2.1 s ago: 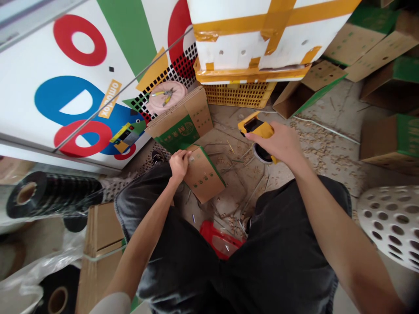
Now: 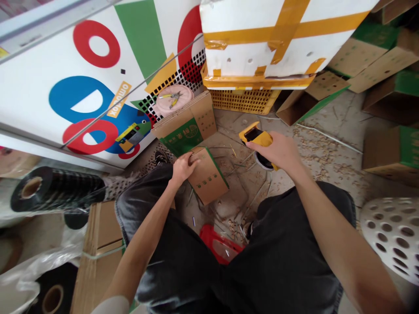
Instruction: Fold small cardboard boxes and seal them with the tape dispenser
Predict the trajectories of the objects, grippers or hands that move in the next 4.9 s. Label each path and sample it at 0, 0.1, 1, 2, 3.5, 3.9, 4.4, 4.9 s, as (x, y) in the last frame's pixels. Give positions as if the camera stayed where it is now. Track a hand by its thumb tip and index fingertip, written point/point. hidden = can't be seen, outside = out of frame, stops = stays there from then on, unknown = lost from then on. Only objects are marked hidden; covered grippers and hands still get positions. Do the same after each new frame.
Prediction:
left hand: (197, 160)/(193, 154) (202, 166)/(192, 152) (194, 162)/(193, 151) (189, 173)/(192, 151) (197, 169)/(193, 152) (203, 166)/(198, 149) stops

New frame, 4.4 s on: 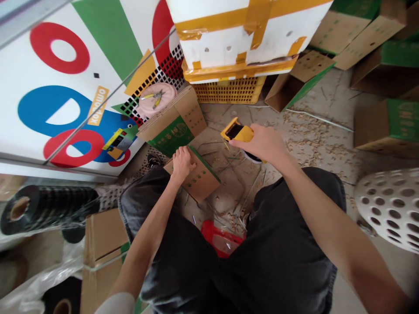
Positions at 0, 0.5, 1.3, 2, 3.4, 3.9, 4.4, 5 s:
left hand: (196, 162)/(188, 147) (194, 163)/(188, 149) (195, 164)/(188, 149) (195, 164)/(188, 148) (195, 165)/(192, 146) (196, 172)/(192, 156) (192, 161)/(187, 157) (188, 160)/(187, 162)

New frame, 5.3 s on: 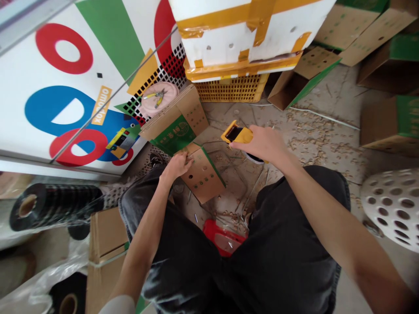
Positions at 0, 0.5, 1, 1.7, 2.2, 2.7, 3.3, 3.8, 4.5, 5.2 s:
small brown and green cardboard box: (201, 174) (201, 174) (201, 174) (200, 174) (200, 174) (201, 174) (202, 174) (200, 174) (202, 183) (208, 192)
left hand: (191, 159)/(189, 160) (193, 160)/(189, 160) (198, 162)/(189, 159) (187, 158)/(188, 160) (182, 161)/(188, 161) (187, 160)/(188, 162) (187, 160)/(189, 162) (190, 163)/(188, 157) (214, 203)/(204, 186) (217, 210)/(212, 196)
right hand: (230, 144)/(247, 136) (230, 144)/(247, 137) (229, 145)/(246, 137) (230, 145)/(246, 138) (229, 146)/(246, 139) (229, 146)/(246, 139) (229, 147)/(245, 139) (229, 148)/(246, 141) (230, 151)/(246, 143) (227, 153)/(242, 141)

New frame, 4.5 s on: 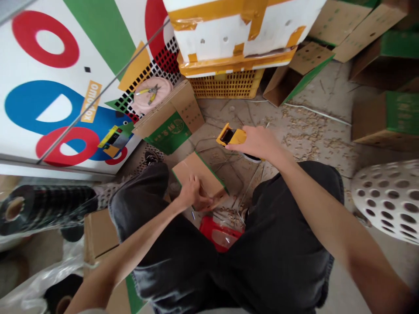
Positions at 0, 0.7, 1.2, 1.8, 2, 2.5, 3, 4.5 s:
small brown and green cardboard box: (200, 181) (205, 189) stops
left hand: (211, 200)/(201, 183) (215, 207)/(210, 193) (209, 200)/(206, 194) (206, 196)/(204, 193) (208, 201)/(204, 193) (202, 194)/(202, 194) (206, 198)/(202, 195) (204, 191)/(196, 172)

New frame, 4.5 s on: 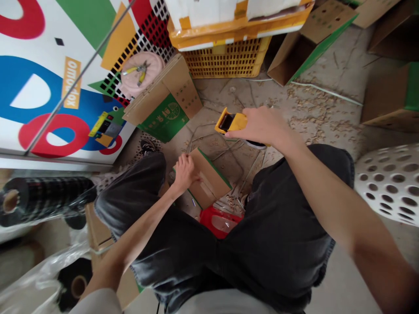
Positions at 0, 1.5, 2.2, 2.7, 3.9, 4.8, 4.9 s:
small brown and green cardboard box: (204, 179) (215, 191) (219, 189) (222, 188) (227, 188) (223, 188) (221, 188)
left hand: (203, 179)/(194, 160) (203, 175)/(200, 172) unknown

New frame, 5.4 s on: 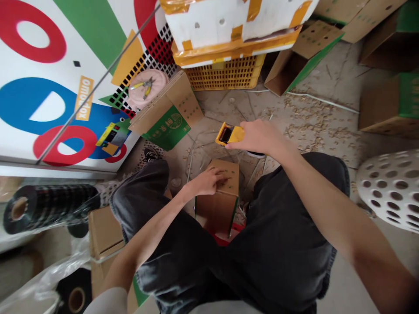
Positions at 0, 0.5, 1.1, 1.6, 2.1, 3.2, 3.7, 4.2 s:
left hand: (216, 183)/(228, 180) (228, 179)/(231, 178) (231, 183)/(234, 180) (228, 182)/(231, 178) (225, 181)/(223, 172) (214, 184)/(216, 185) (214, 181)/(213, 178) (211, 179)/(212, 183)

